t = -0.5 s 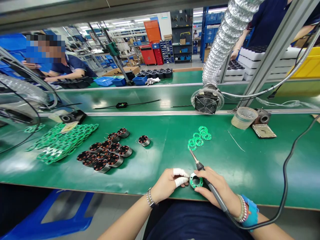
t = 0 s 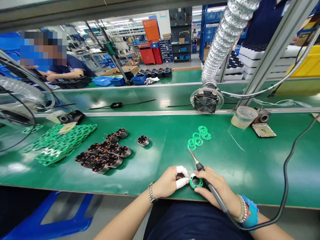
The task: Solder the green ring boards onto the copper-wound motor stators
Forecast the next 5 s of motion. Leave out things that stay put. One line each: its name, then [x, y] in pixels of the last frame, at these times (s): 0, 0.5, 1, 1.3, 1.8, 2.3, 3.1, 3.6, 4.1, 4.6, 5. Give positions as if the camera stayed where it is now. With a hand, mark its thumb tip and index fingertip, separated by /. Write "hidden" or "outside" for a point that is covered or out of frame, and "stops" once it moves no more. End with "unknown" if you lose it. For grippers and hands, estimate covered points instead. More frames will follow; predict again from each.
soldering iron: [200, 167] [200, 168] [200, 167] [212, 158] [228, 139] [227, 138] [190, 136] [190, 137] [198, 161] [198, 155] [197, 162]
motor stator with green ring board: [196, 181] [196, 182] [197, 183] [196, 181] [175, 111] [170, 99] [143, 102] stops
copper-wound motor stator: [143, 141] [143, 141] [143, 141] [143, 141] [143, 141] [143, 141] [143, 141] [150, 147] [176, 175] [182, 177] [185, 183]
green ring board: [191, 144] [191, 144] [191, 144] [191, 144] [191, 144] [191, 144] [190, 145] [189, 146] [198, 174] [196, 170] [195, 174]
left hand: [189, 180]/[188, 181] [187, 187]/[193, 183] [183, 192]/[191, 181] [194, 197]/[193, 171] [178, 116]/[174, 111] [174, 102]/[168, 96] [136, 161]/[137, 149] [150, 149]/[150, 144] [179, 189]/[177, 169] [185, 184]/[187, 168] [189, 191]/[189, 174]
right hand: [198, 188]/[195, 177] [197, 188]/[195, 179] [197, 188]/[195, 178] [205, 176]/[205, 165] [220, 151]/[222, 143] [220, 150]/[220, 142] [190, 152]/[186, 144] [190, 148]/[184, 141] [197, 179]/[192, 171] [200, 171]/[195, 164] [201, 176]/[194, 172]

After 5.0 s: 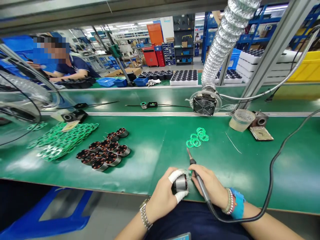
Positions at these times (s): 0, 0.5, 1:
soldering iron: [193, 163] [208, 172] [206, 173]
copper-wound motor stator: [181, 183] [179, 176] [180, 177]
left hand: [184, 190]/[185, 174] [184, 182]/[179, 169] [185, 183]/[180, 170]
right hand: [196, 176]/[189, 172] [212, 174]/[206, 171] [209, 174]/[205, 173]

